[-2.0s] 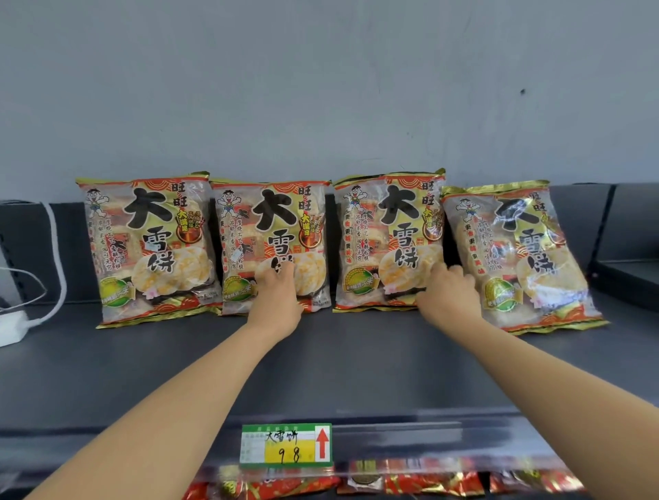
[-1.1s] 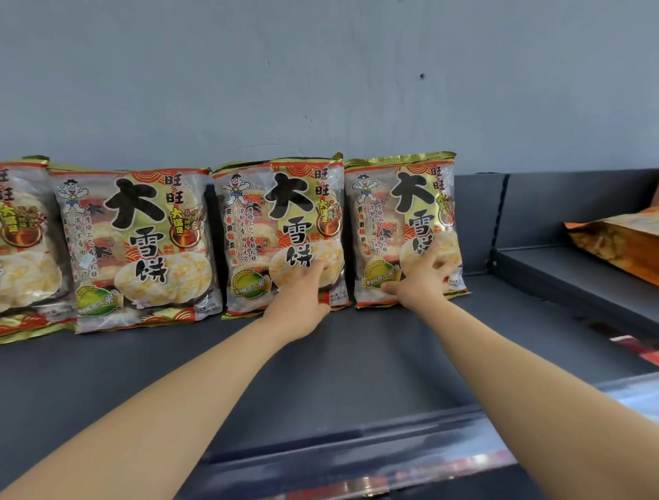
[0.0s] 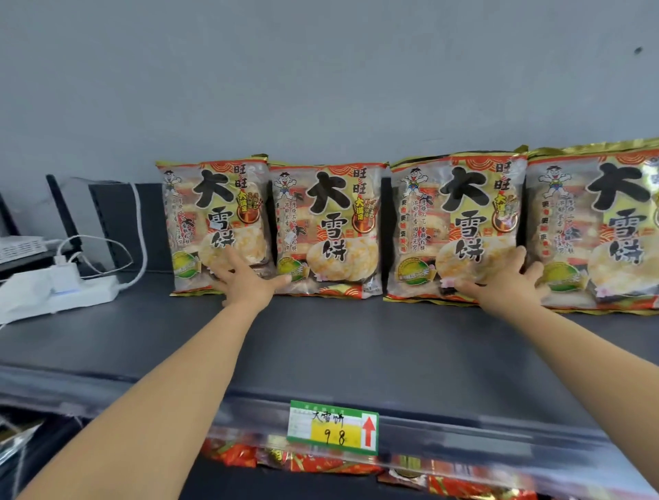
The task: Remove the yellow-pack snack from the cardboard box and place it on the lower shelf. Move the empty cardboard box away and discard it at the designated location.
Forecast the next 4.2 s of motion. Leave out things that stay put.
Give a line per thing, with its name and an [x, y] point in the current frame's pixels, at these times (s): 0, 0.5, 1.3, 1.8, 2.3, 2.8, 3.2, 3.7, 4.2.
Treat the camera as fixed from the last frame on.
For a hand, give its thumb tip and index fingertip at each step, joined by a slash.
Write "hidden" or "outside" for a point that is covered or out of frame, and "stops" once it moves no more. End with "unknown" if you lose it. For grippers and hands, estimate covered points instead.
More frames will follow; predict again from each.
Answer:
yellow rice cracker bag: [602, 229] [568, 228] [599, 225] stops
left hand: [289, 274]/[225, 244] [270, 254]/[211, 231] [309, 273]/[267, 221] [327, 276]/[309, 214] [355, 278]/[360, 219] [368, 276]/[375, 226] [392, 285]/[394, 234] [510, 458]/[527, 384] outside
right hand: [448, 278]/[522, 247] [464, 272]/[535, 238] [494, 276]/[562, 242] [491, 278]/[546, 235] [474, 273]/[504, 218] [455, 276]/[471, 225] [448, 288]/[463, 234] [570, 474]/[576, 404] unknown

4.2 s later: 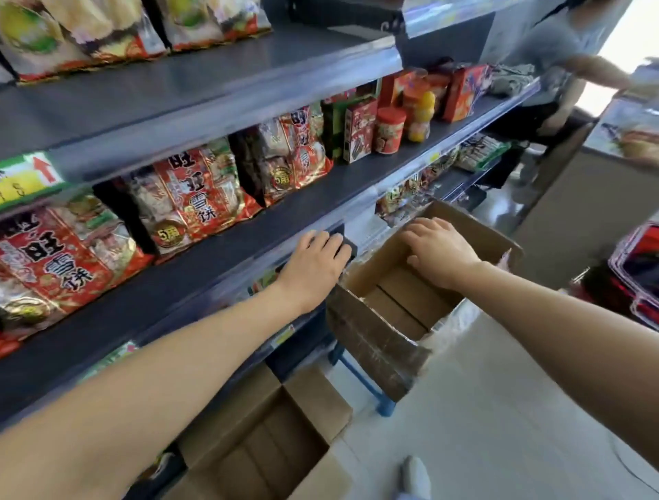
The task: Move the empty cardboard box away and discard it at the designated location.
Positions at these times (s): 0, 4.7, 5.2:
worn taped cardboard box: [412, 299] outside outside
left hand: [328, 277]/[338, 251] outside outside

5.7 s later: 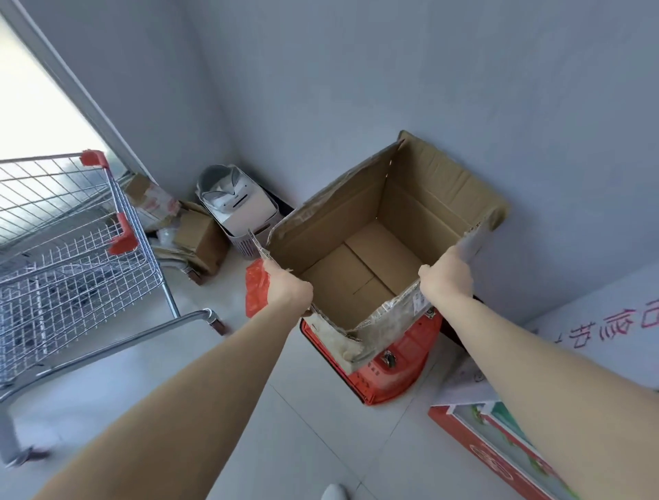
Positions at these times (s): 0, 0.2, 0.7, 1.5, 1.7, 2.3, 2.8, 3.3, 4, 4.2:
worn taped cardboard box: [371, 253] [382, 260] [398, 282] hidden hidden hidden hidden hidden hidden hidden
left hand: [305, 285]/[273, 262] [312, 285]/[278, 259] [320, 290]/[318, 264] unknown
right hand: [435, 268]/[455, 252] [415, 255]/[424, 241] [391, 269]/[393, 243] unknown

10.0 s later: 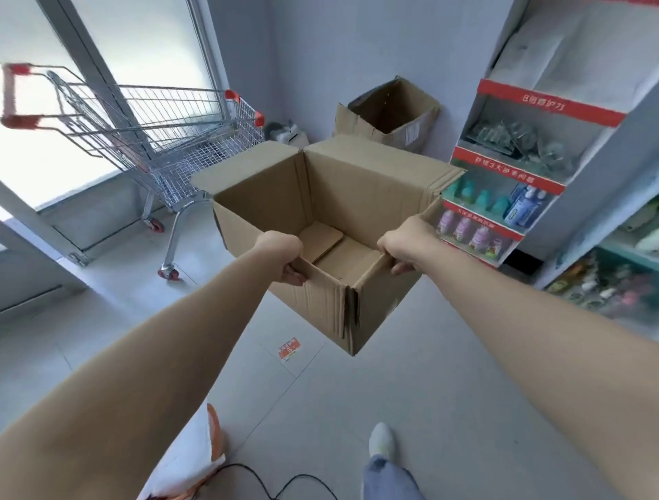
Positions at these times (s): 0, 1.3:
plain brown cardboard box: [327, 237] [311, 204]
left hand: [291, 260]/[301, 269] [297, 212]/[305, 216]
right hand: [385, 244]/[409, 229] [338, 211]/[344, 214]

